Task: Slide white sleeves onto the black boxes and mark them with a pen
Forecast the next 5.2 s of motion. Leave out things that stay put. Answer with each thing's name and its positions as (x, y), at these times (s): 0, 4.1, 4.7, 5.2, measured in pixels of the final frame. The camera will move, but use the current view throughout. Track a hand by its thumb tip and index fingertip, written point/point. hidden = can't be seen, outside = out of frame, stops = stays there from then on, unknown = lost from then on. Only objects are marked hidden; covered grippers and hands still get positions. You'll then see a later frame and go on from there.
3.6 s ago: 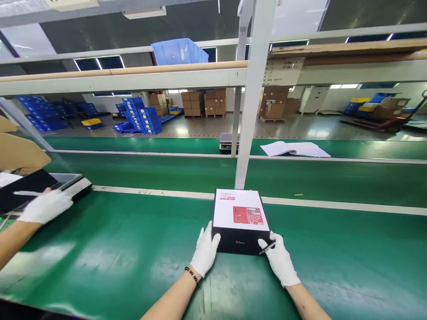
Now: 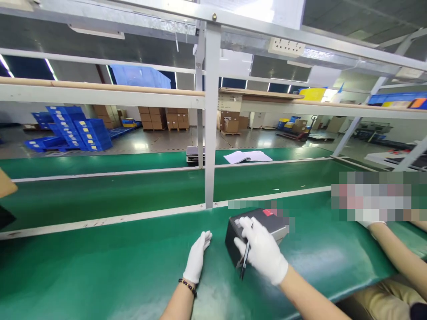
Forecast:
black box with white and red lid: (5, 213) (238, 276) (223, 245) (220, 251)
black marker pen: (246, 258) (269, 232) (238, 276) (253, 259)
left hand: (204, 232)/(212, 233) (215, 251)/(213, 239) (224, 281)/(215, 243) (188, 264)/(185, 254)
right hand: (241, 237)/(239, 226) (251, 234)/(251, 236) (239, 271)/(231, 255) (246, 257)/(250, 249)

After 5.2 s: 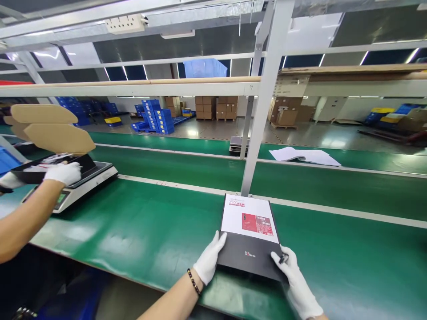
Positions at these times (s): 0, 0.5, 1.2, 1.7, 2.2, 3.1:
black box with white and red lid: (250, 233) (248, 218) (248, 210) (253, 241) (264, 252) (262, 254)
black marker pen: (283, 260) (276, 255) (285, 225) (322, 291) (325, 213) (304, 210)
right hand: (275, 254)/(281, 250) (266, 239)/(276, 240) (276, 215)/(278, 225) (296, 252)/(289, 265) (293, 199)/(290, 214) (281, 204)/(291, 222)

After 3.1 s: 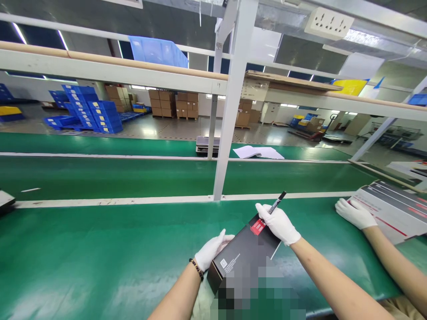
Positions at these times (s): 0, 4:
black marker pen: (275, 205) (280, 274)
left hand: (228, 230)/(241, 241) (236, 269)/(234, 231)
right hand: (256, 204)/(265, 219) (264, 271)/(264, 261)

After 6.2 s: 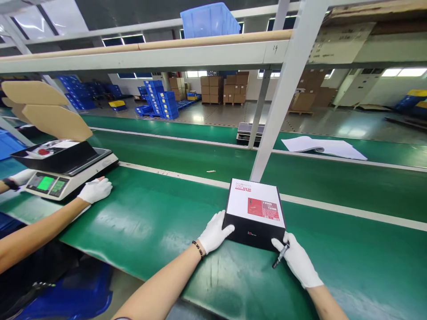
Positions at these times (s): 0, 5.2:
black box with white and red lid: (53, 156) (123, 213)
left hand: (232, 226)/(229, 211) (155, 208)/(158, 205)

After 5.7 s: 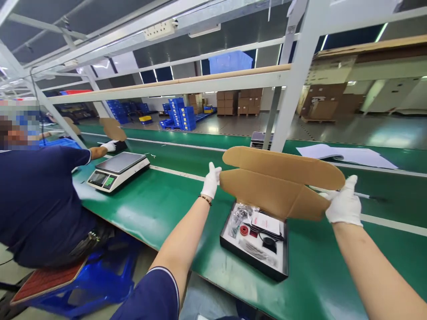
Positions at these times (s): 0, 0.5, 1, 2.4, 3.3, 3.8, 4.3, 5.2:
black box with white and red lid: (256, 238) (270, 245) (264, 246) (266, 209) (267, 208) (266, 244) (283, 257) (283, 257)
black marker pen: (350, 193) (349, 253) (290, 287) (288, 240) (307, 229) (372, 310) (348, 217) (342, 221)
left hand: (212, 163)/(223, 167) (245, 205)/(251, 207) (256, 281)/(254, 238) (242, 218)/(238, 207) (249, 211)/(238, 195) (249, 214)/(260, 215) (266, 221)/(279, 240) (266, 222)/(282, 241)
right hand: (356, 178)/(332, 185) (321, 220)/(309, 232) (277, 285)/(276, 260) (283, 230)/(292, 236) (296, 215)/(300, 225) (337, 262)/(324, 269) (312, 207)/(316, 227) (309, 212)/(320, 234)

